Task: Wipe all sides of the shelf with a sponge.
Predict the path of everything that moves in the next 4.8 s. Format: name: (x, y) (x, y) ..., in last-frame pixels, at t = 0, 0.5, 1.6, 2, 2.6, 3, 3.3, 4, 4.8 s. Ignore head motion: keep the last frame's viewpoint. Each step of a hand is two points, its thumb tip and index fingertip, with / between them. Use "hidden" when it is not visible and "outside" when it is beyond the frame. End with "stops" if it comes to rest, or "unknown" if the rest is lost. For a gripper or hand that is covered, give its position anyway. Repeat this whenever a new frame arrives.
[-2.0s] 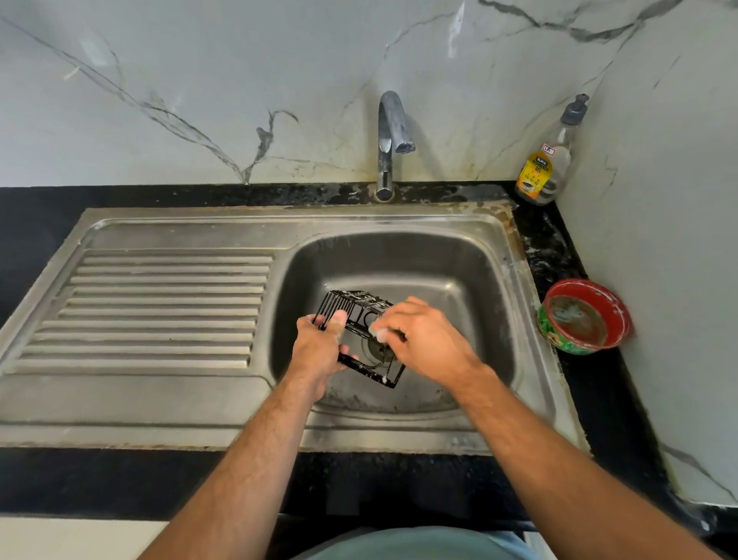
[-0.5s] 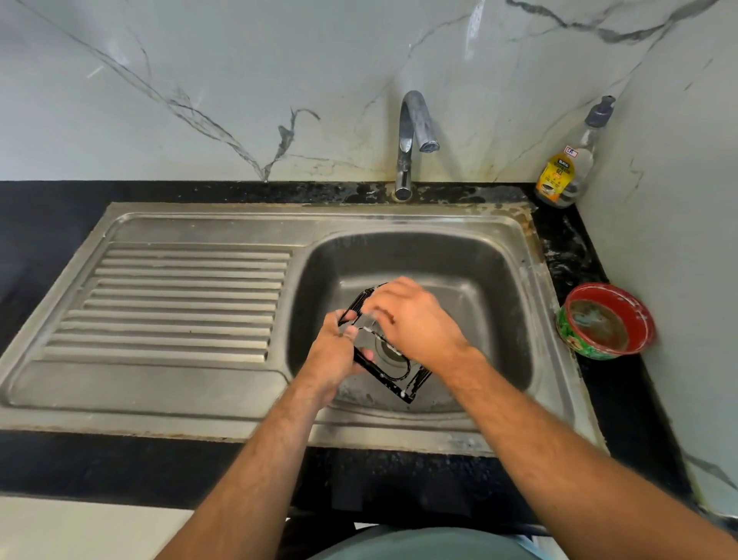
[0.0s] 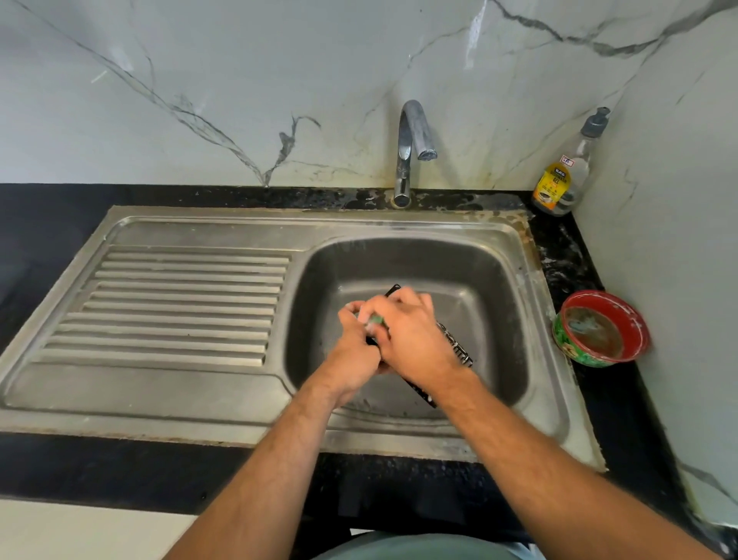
black wire shelf basket: (417, 346) (414, 344) (372, 330) (373, 323) (391, 345) stops
small green sponge: (376, 320) (413, 287) (420, 319) (399, 321) (394, 335) (375, 354) (388, 347) (383, 346) (367, 334)
left hand: (382, 347)/(370, 306) (376, 334)/(375, 297) (372, 323)/(322, 317) (361, 323)/(335, 333) (361, 334)/(325, 343) (344, 360)/(334, 343) (342, 362)/(332, 345) (338, 360)/(331, 344) (335, 359)/(330, 348)
right hand: (381, 327)/(369, 319) (417, 291)/(423, 279) (411, 324)/(414, 307) (395, 311)/(400, 299) (387, 336)/(390, 322) (370, 357)/(370, 340) (394, 348)/(386, 345) (382, 348)/(382, 343) (367, 338)/(361, 334)

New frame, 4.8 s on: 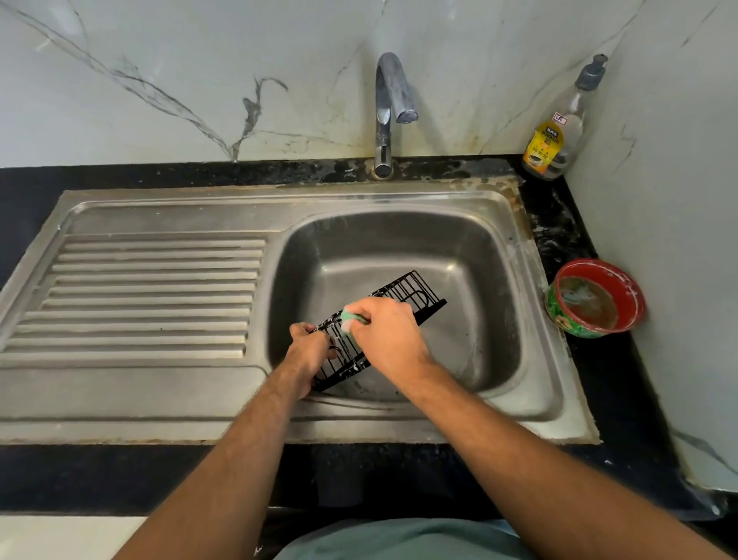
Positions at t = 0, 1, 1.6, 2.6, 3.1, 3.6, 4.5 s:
black wire shelf basket: (375, 329) (377, 328) (378, 330) (380, 334) (393, 347) (391, 349) (382, 326)
small green sponge: (352, 319) (381, 313) (389, 308) (394, 309) (395, 323) (416, 328) (391, 328)
left hand: (321, 344)/(315, 333) (312, 349)/(317, 331) (311, 351)/(317, 332) (347, 305)/(343, 312) (355, 337)/(366, 320) (353, 330)/(365, 322) (335, 320)/(341, 314)
right hand: (352, 323)/(345, 319) (379, 311)/(378, 303) (389, 311)/(385, 305) (391, 309)/(383, 316) (395, 323)/(394, 310) (412, 327)/(408, 322) (391, 333)/(388, 322)

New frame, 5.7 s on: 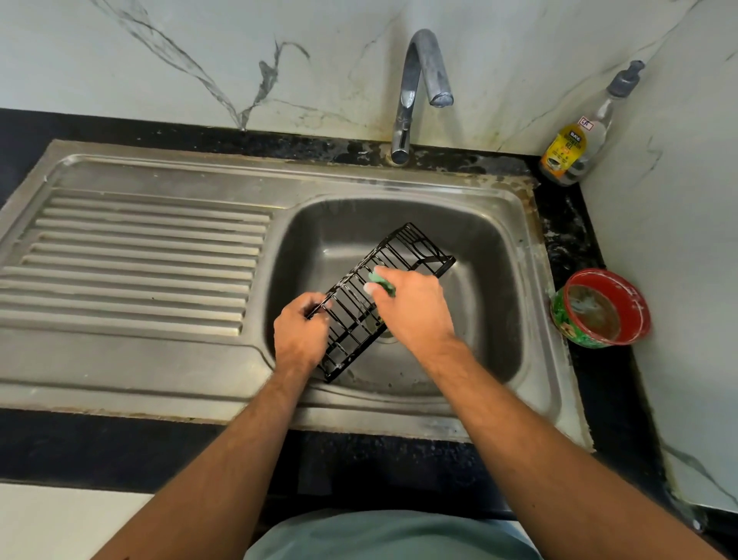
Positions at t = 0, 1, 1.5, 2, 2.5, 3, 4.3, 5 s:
small green sponge: (378, 282) (406, 284) (407, 290) (415, 248) (410, 259) (418, 273) (417, 250) (431, 258)
left hand: (322, 315)/(335, 304) (323, 317)/(336, 304) (325, 316)/(338, 305) (327, 319)/(338, 308) (331, 323)/(342, 305) (327, 324)/(341, 306) stops
right hand: (375, 282)/(374, 271) (405, 285)/(404, 273) (407, 298)/(400, 291) (413, 246)/(411, 238) (403, 251)/(401, 242) (415, 276)/(412, 268) (422, 252)/(417, 237) (437, 259)/(434, 252)

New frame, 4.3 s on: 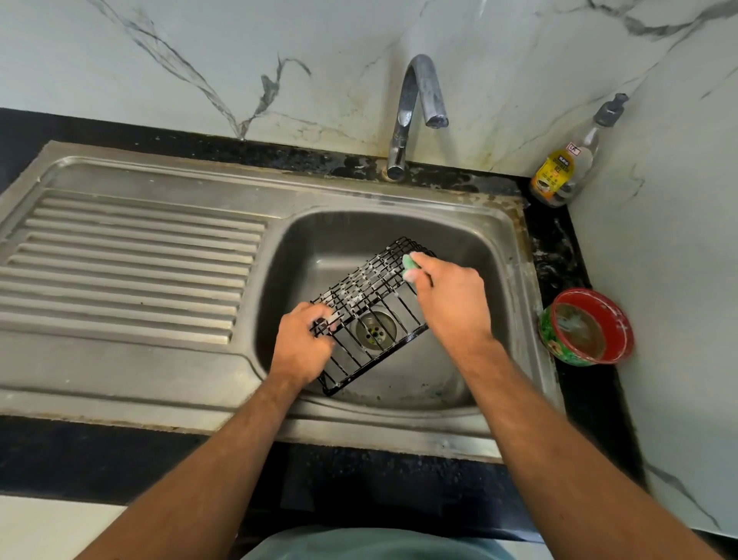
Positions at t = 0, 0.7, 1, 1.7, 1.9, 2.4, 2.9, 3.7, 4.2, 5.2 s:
black wire shelf basket: (378, 312) (371, 306) (374, 306) (378, 307) (385, 312) (389, 317) (381, 320) (399, 322) (391, 324) (400, 332)
small green sponge: (409, 264) (423, 272) (424, 252) (441, 278) (448, 288) (421, 299) (402, 320) (437, 294) (409, 300) (418, 301)
left hand: (318, 343)/(335, 324) (314, 339)/(329, 329) (316, 341)/(330, 327) (316, 351)/(333, 334) (323, 355)/(340, 337) (330, 363)/(338, 341) (374, 363)/(360, 317) (399, 337)/(374, 306) (394, 341)/(379, 308) (406, 348)/(391, 325)
right hand: (415, 266)/(410, 251) (429, 273)/(426, 266) (429, 255)/(426, 244) (441, 279)/(431, 270) (457, 298)/(440, 280) (442, 311)/(414, 286) (427, 333)/(395, 310) (455, 307)/(436, 291) (409, 337)/(391, 325) (431, 306)/(411, 293)

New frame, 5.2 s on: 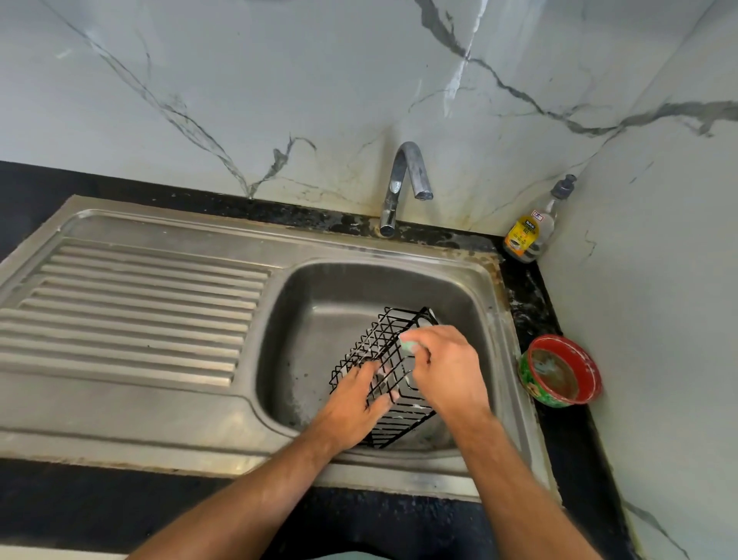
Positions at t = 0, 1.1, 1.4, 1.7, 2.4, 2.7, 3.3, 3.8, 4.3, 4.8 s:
small green sponge: (409, 345) (389, 336) (422, 327) (387, 338) (421, 370) (412, 322) (408, 327) (406, 314) (395, 315) (383, 304)
left hand: (398, 390)/(384, 368) (389, 398)/(380, 376) (380, 405)/(377, 388) (379, 406)/(377, 387) (373, 404)/(372, 389) (369, 404)/(371, 388) (374, 405)/(374, 391) (367, 402)/(369, 389) (371, 402)/(373, 378) (365, 406)/(370, 385)
right hand: (421, 350)/(403, 338) (398, 330)/(378, 323) (428, 325)/(419, 316) (394, 332)/(377, 330) (423, 360)/(404, 359) (423, 315)/(407, 310) (419, 323)/(403, 320) (418, 313)/(398, 308) (396, 309)/(383, 307) (394, 300)/(375, 308)

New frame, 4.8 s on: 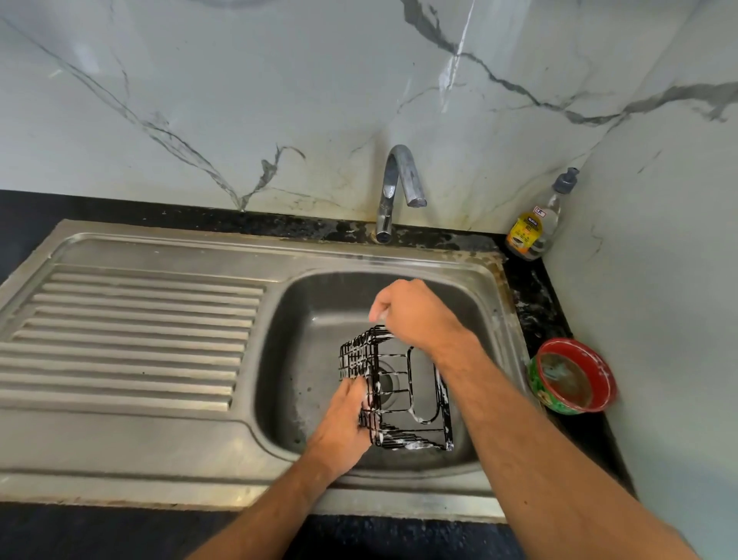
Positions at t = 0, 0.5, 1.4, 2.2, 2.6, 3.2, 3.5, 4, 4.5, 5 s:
black wire shelf basket: (395, 389) (388, 386) (382, 388) (376, 376) (377, 373) (356, 372) (351, 373) (354, 377) (362, 380) (362, 380)
small green sponge: (382, 318) (422, 340) (446, 359) hidden hidden (402, 383) (371, 389) (385, 381) (400, 382) (394, 370)
left hand: (369, 423)/(374, 401) (363, 422)/(371, 401) (354, 419)/(375, 404) (351, 406)/(367, 378) (381, 413)/(379, 370) (397, 427)/(356, 389) (390, 436)/(345, 389) (395, 433)/(356, 392) (394, 433)/(360, 398) (388, 427)/(360, 395)
right hand: (393, 313)/(373, 322) (427, 330)/(402, 340) (450, 352)/(420, 347) (433, 376)/(419, 367) (427, 381)/(417, 370) (418, 373)/(388, 364) (393, 389)/(363, 372) (400, 380)/(375, 368) (411, 381)/(387, 376) (406, 365)/(393, 353)

